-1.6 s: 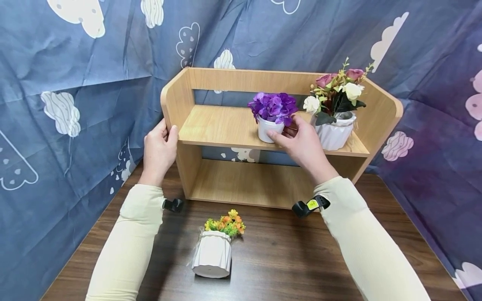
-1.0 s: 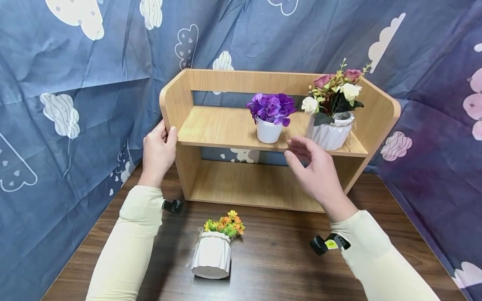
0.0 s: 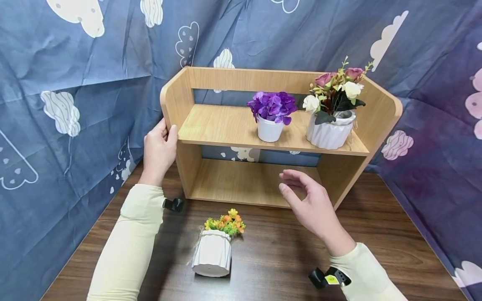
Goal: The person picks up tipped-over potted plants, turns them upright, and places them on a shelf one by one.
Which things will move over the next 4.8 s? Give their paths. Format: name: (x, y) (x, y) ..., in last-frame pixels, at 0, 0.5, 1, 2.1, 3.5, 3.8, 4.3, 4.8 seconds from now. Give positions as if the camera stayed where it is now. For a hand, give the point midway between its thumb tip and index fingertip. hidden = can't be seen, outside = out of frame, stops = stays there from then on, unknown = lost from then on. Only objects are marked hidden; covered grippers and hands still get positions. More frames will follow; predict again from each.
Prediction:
right hand: (288, 179) (285, 194) (273, 211) (245, 240) (223, 249) (225, 249) (226, 249) (231, 245)

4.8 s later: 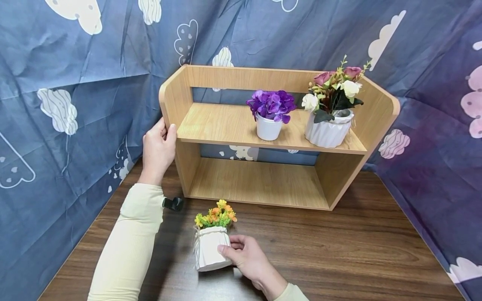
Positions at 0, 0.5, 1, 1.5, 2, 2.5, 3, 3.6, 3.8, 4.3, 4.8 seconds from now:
white ribbed pot with yellow and orange flowers: (213, 242) (214, 236) (211, 240) (214, 246) (216, 252) (216, 257) (216, 264) stops
right hand: (230, 243) (230, 240) (229, 243) (230, 247) (230, 255) (232, 259) (231, 266) (231, 272) (231, 272) (232, 267) (227, 267)

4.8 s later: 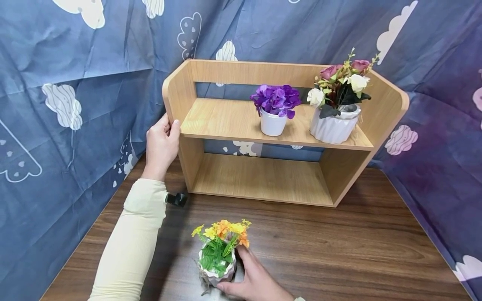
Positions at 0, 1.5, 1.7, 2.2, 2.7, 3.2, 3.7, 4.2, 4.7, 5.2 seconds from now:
white ribbed pot with yellow and orange flowers: (218, 262) (225, 254) (227, 247) (226, 229) (227, 210) (225, 191) (224, 167) (220, 146) (217, 131) (217, 122)
right hand: (230, 263) (236, 257) (237, 250) (237, 231) (238, 211) (236, 190) (234, 167) (230, 145) (227, 130) (226, 122)

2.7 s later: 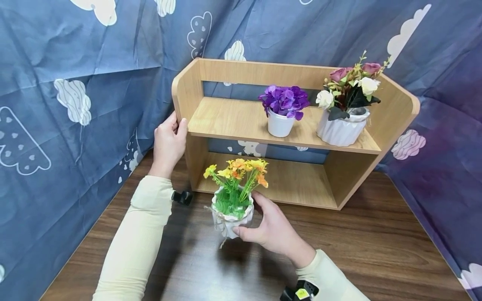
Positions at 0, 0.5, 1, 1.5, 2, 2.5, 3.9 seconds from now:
white ribbed pot with yellow and orange flowers: (233, 209) (232, 191) (231, 166) (227, 145) (225, 130) (225, 121) hidden
right hand: (243, 211) (242, 190) (241, 166) (237, 145) (235, 129) (234, 121) unknown

